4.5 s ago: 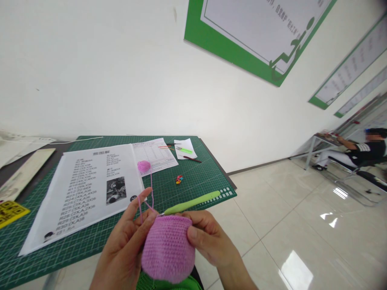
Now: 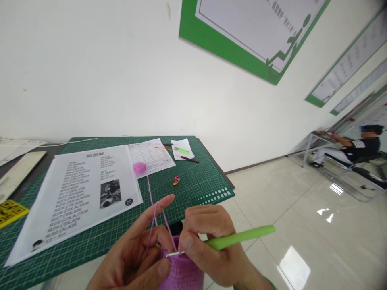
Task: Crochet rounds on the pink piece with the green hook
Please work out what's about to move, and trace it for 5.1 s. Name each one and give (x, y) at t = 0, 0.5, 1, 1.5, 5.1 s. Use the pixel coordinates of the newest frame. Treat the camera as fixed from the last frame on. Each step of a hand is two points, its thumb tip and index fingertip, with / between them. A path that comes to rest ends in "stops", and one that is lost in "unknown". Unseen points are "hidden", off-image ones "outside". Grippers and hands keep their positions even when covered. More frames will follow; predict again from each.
pink crocheted piece: (181, 271) (182, 278) (168, 238) (168, 241) (184, 271)
green crochet hook: (223, 242) (246, 265) outside (201, 285) (224, 267)
right hand: (178, 240)/(202, 259) (181, 262)/(212, 283) (166, 256)/(172, 263) (174, 268)/(173, 259) (186, 254)/(181, 266)

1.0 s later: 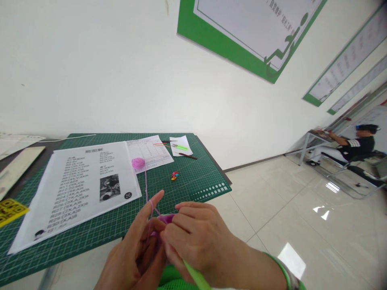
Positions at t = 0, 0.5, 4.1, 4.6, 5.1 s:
pink crocheted piece: (166, 226) (165, 227) (179, 253) (175, 250) (167, 218)
green crochet hook: (195, 274) (195, 265) (217, 248) (209, 251) (194, 245)
left hand: (177, 238)/(161, 196) (169, 227)/(159, 193) unknown
right hand: (163, 241)/(170, 249) (170, 250)/(170, 244) (182, 236)/(177, 250) (184, 222)/(183, 244) (181, 216)/(179, 233)

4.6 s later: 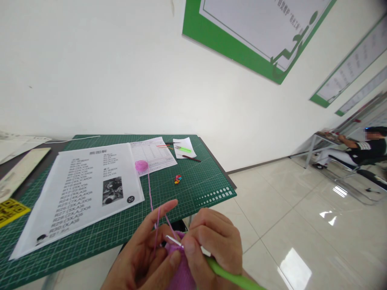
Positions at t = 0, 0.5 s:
pink crocheted piece: (180, 266) (172, 227)
green crochet hook: (218, 268) (201, 260)
right hand: (190, 235)/(188, 258) (187, 226)/(184, 245)

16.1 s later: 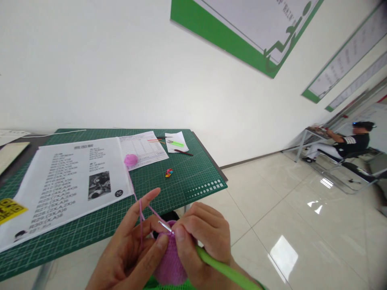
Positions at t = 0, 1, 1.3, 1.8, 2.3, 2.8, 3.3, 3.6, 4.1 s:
pink crocheted piece: (170, 256) (168, 261) (172, 265) (175, 265) (168, 251) (168, 238) (180, 230) (180, 244) (176, 259)
green crochet hook: (212, 261) (210, 269) (227, 265) (216, 267) (197, 262) (200, 257) (217, 237) (212, 233) (212, 245)
left hand: (170, 232)/(157, 193) (164, 239)/(162, 197) (165, 241)/(166, 201) (168, 242)/(168, 199) (171, 238)/(150, 185) (157, 222)/(154, 196) unknown
right hand: (180, 228)/(177, 250) (187, 248)/(169, 253) (200, 241)/(182, 263) (194, 239)/(178, 260) (176, 270)/(168, 242) (191, 238)/(175, 236) (195, 213)/(183, 224) (186, 214)/(176, 236) (183, 225)/(177, 246)

